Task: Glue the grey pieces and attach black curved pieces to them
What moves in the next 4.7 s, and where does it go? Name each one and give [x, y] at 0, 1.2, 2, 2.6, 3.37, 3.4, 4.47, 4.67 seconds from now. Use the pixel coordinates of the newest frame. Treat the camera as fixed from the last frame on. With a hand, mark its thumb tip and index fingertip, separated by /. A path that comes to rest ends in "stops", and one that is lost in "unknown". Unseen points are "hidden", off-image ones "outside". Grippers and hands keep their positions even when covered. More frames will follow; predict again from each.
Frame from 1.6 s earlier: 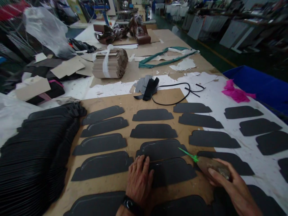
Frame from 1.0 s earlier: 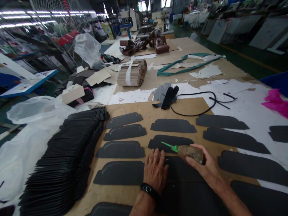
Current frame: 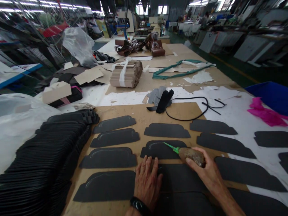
brown glue bottle with green nozzle: [190, 155] [202, 151] [172, 131] [195, 134] [225, 158] [230, 160] hidden outside
left hand: [158, 173]/[158, 159] [153, 156]/[157, 154] [155, 144]/[155, 136] [154, 143]/[155, 136] [153, 141]/[155, 135] [153, 140]/[154, 135] outside outside
right hand: [189, 158]/[192, 150] [203, 151]/[204, 145] [171, 132]/[175, 127] [194, 135]/[198, 131] [230, 158]/[226, 156] [236, 163]/[231, 160] unknown

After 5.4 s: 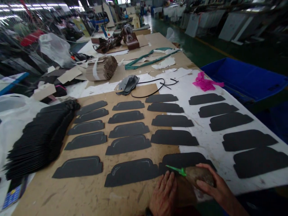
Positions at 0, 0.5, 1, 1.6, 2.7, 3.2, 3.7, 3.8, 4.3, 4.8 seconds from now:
brown glue bottle with green nozzle: [197, 176] [195, 173] [205, 170] [232, 175] [222, 177] [213, 172] [186, 143] [182, 142] [180, 142] [189, 139]
left hand: [176, 192]/[178, 181] [177, 192]/[178, 180] [182, 192]/[181, 173] [180, 188]/[181, 171] [182, 187]/[182, 170] [180, 187]/[181, 171] [168, 155]/[168, 143] stops
right hand: [200, 179]/[198, 168] [197, 176]/[197, 166] [207, 173]/[207, 164] [234, 176]/[234, 170] [226, 181]/[224, 172] [215, 174]/[214, 165] [186, 145]/[188, 139] [182, 145]/[185, 138] [180, 144]/[182, 137] [188, 141]/[191, 137]

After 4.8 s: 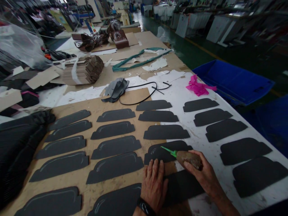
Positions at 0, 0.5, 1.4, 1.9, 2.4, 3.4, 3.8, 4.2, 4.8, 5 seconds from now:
brown glue bottle with green nozzle: [187, 158] [208, 160] [213, 160] [173, 139] [173, 136] [205, 144] [208, 139] [169, 120] [159, 120] [160, 117]
left hand: [165, 178]/[163, 162] [161, 176]/[164, 162] [159, 165]/[162, 156] [160, 153]/[157, 141] [160, 152]/[157, 141] [156, 150]/[157, 140] [153, 143]/[156, 141] [152, 130]/[150, 122] [153, 133]/[150, 125] unknown
right hand: [186, 161]/[189, 153] [206, 161]/[210, 155] [216, 161]/[215, 155] [173, 141]/[175, 134] [172, 137]/[176, 132] [203, 144]/[208, 140] [209, 138]/[207, 136] [167, 120]/[171, 116] [159, 121]/[161, 116] [159, 119]/[163, 114]

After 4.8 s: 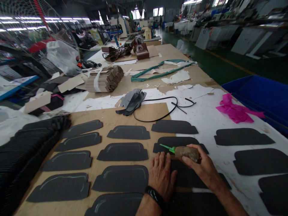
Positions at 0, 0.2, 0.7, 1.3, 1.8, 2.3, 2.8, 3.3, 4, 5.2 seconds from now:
brown glue bottle with green nozzle: [185, 154] [187, 150] [209, 153] [229, 164] [223, 155] [181, 134] [181, 129] [199, 138] [234, 155] hidden
right hand: [185, 156]/[188, 147] [186, 153]/[190, 145] [208, 155]/[211, 148] [227, 164]/[233, 158] [225, 154]/[223, 149] [181, 135]/[184, 129] [179, 131]/[183, 125] unknown

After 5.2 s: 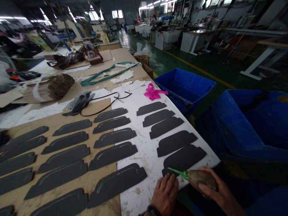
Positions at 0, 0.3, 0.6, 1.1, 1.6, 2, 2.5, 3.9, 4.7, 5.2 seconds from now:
brown glue bottle with green nozzle: [200, 179] [199, 178] [196, 173] [207, 167] [223, 162] [232, 169] [221, 160] [208, 142] [219, 146] [177, 134]
left hand: [176, 192]/[178, 181] [175, 194]/[179, 182] [176, 192]/[179, 181] [176, 189]/[179, 180] [173, 185]/[178, 178] [173, 185]/[179, 177] [170, 183]/[174, 174] [163, 164]/[166, 153] [161, 164]/[164, 155] [160, 146]/[160, 138]
right hand: [202, 182]/[200, 172] [201, 181]/[198, 170] [197, 177]/[196, 167] [209, 169]/[208, 161] [224, 164]/[225, 158] [232, 168]/[234, 164] [223, 160]/[221, 155] [207, 142]/[210, 138] [219, 144]/[218, 142] [177, 135]/[178, 130]

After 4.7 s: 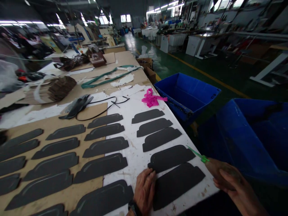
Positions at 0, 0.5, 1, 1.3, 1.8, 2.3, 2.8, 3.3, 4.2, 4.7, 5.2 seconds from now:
brown glue bottle with green nozzle: [219, 170] [170, 150] [167, 144] [176, 140] [189, 137] [194, 141] [188, 137] [157, 130] [174, 124] [181, 127] [180, 125]
left hand: [150, 185]/[155, 174] [151, 162]/[153, 152] [152, 160]/[152, 149] [152, 158]/[153, 148] [150, 157]/[153, 148] [150, 158]/[153, 148] [148, 155]/[151, 148] [145, 143]/[145, 135] [144, 142]/[145, 134] [143, 141]/[145, 134] [139, 138]/[143, 133]
right hand: [219, 169]/[218, 164] [170, 153]/[172, 145] [166, 145]/[169, 139] [175, 141]/[178, 136] [187, 137]/[191, 133] [191, 141]/[196, 137] [188, 134]/[190, 133] [156, 132]/[159, 127] [172, 124]/[176, 121] [178, 126]/[184, 124] [177, 122]/[180, 122]

